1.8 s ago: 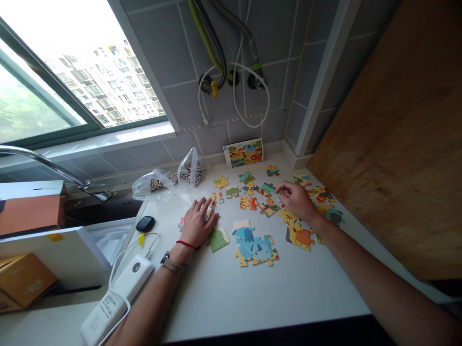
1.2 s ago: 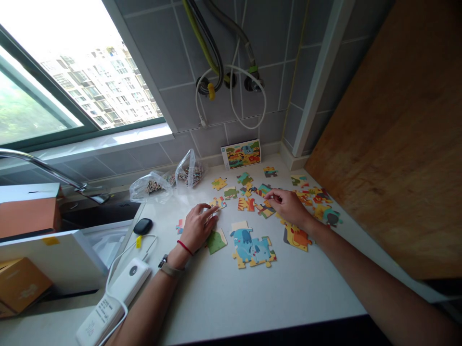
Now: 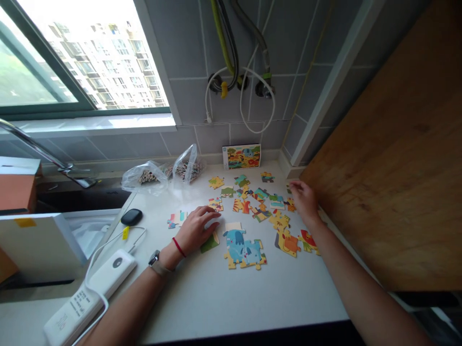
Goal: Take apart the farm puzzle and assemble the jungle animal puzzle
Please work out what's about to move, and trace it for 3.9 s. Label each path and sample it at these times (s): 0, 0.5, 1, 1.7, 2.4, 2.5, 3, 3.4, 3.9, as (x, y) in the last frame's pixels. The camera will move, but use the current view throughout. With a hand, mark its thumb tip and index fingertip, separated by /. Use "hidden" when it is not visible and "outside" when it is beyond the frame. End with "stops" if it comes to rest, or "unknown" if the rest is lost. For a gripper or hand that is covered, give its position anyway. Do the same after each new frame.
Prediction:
gray, teal and yellow puzzle piece: (319, 226) (319, 226) (319, 226) (319, 226) (319, 226) (319, 226) (317, 221) (308, 211) (301, 202)
left hand: (217, 221)/(221, 217) (230, 241)/(234, 231) (238, 265)/(246, 250) (237, 264)/(247, 251) (238, 264)/(245, 253) (238, 264)/(245, 253) (231, 239)/(239, 232) (232, 240)/(239, 236) (234, 245)/(239, 242)
right hand: (289, 185)/(288, 184) (244, 197)/(246, 188) (296, 186)/(296, 187) (326, 178)/(312, 182) (297, 196)/(297, 199) (299, 205)/(301, 205) (312, 229)/(312, 216) (301, 201)/(306, 198) (301, 190)/(299, 191)

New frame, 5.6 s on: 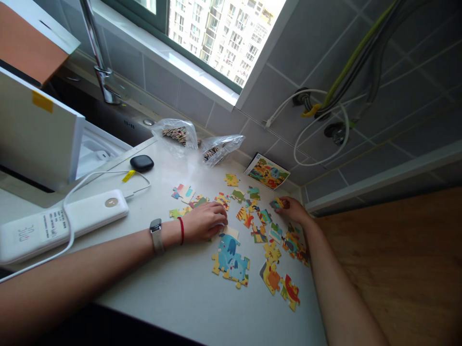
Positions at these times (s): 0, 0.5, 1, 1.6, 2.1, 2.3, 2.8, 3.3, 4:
gray, teal and orange puzzle edge piece: (279, 205) (254, 235) (247, 247) (240, 256) (226, 252) (221, 246) (218, 241) (214, 253) (209, 258)
green puzzle piece with cream edge: (228, 236) (228, 236) (228, 236) (228, 236) (228, 236) (228, 236) (228, 236) (219, 233) (220, 227)
left hand: (223, 225)/(227, 227) (223, 226)/(226, 227) (225, 233)/(228, 236) (232, 240)/(235, 234) (230, 245)/(232, 241) (225, 236)/(226, 234) (220, 226)/(222, 227) (213, 239)/(221, 237) (209, 224)/(219, 226)
right hand: (276, 209)/(279, 201) (259, 227)/(256, 221) (250, 234)/(247, 231) (245, 239)/(242, 235) (241, 238)/(238, 235) (230, 258)/(230, 232) (231, 276)/(229, 241) (230, 257)/(229, 240) (218, 275)/(216, 252)

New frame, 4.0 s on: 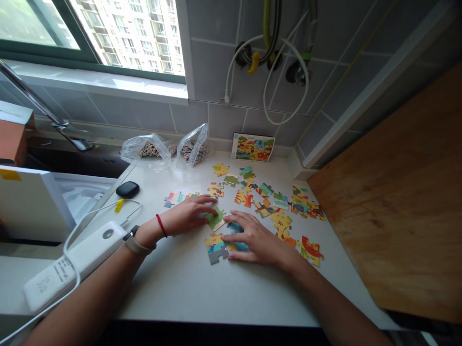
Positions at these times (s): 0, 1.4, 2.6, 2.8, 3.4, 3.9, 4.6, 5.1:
gray, teal and orange puzzle edge piece: (216, 249) (216, 246) (205, 240) (204, 241) (199, 244) (198, 243) (193, 245) (193, 242)
gray, teal and yellow puzzle piece: (300, 207) (299, 202) (215, 237) (214, 239) stops
left hand: (208, 219)/(218, 217) (212, 267)/(219, 235) (197, 258)/(219, 220) (198, 257)/(221, 212) (213, 231)/(220, 214) (217, 237)/(219, 200) (216, 231)/(219, 199) (204, 192)/(210, 194)
right hand: (229, 260)/(221, 241) (295, 207)/(297, 197) (219, 225)/(217, 226) (217, 227)/(216, 228) (224, 219)/(222, 221) (228, 223)/(228, 228) (229, 223)/(229, 227) (225, 230)/(224, 234)

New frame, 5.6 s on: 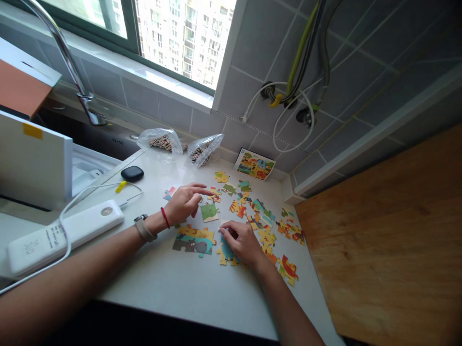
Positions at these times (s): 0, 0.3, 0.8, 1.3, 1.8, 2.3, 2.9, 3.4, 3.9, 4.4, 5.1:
left hand: (200, 194)/(211, 201) (202, 188)/(200, 210) (200, 180)/(202, 203) (205, 184)/(204, 196) (204, 196)/(203, 198) (199, 204)/(202, 197) (196, 205)/(202, 194) (194, 205)/(196, 191) (196, 199)/(201, 192) (207, 203)/(210, 200) (208, 207)/(211, 203)
right hand: (222, 230)/(220, 233) (222, 229)/(219, 232) (220, 229)/(217, 233) (223, 228)/(219, 231) (223, 230)/(219, 233) (221, 232)/(217, 236) (221, 232)/(217, 236) (220, 233)/(217, 235) (232, 221)/(229, 220) (264, 217)/(270, 209) (259, 207)/(262, 199)

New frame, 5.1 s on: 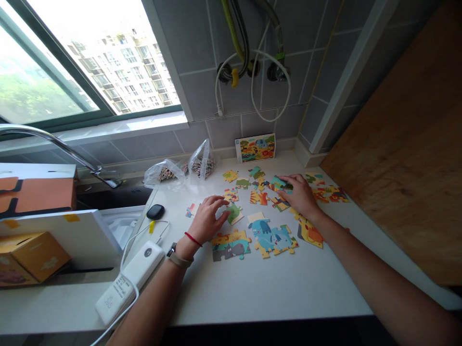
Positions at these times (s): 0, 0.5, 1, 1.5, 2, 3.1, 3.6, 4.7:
teal puzzle corner piece with leaves: (279, 184) (256, 207) (221, 270) (216, 274) (220, 277) (221, 271) stops
left hand: (228, 210)/(230, 206) (234, 240)/(230, 203) (232, 236)/(228, 204) (234, 235)/(229, 204) (233, 234)/(227, 204) (234, 237)/(229, 204) (236, 239)/(229, 201) (226, 216)/(230, 211)
right hand: (279, 187)/(279, 178) (258, 203)/(257, 201) (225, 258)/(220, 258) (227, 264)/(217, 263) (231, 279)/(219, 261) (231, 270)/(220, 260) (243, 224)/(240, 226) (241, 246)/(233, 234)

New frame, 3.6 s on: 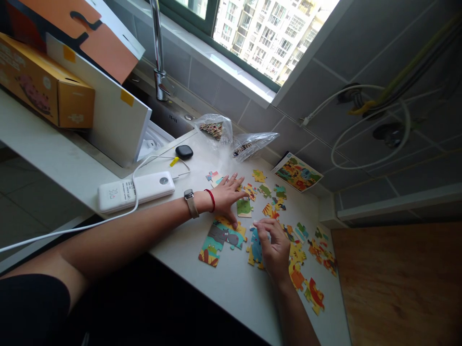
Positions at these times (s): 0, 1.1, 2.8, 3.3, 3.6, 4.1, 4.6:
left hand: (234, 229)/(247, 195) (237, 205)/(242, 203) (280, 271)/(293, 264) unknown
right hand: (258, 226)/(252, 225) (237, 238)/(238, 225) (345, 237)/(340, 236) (338, 235)/(332, 233) (340, 235)/(331, 232) (327, 230)/(319, 227) (323, 230)/(314, 227)

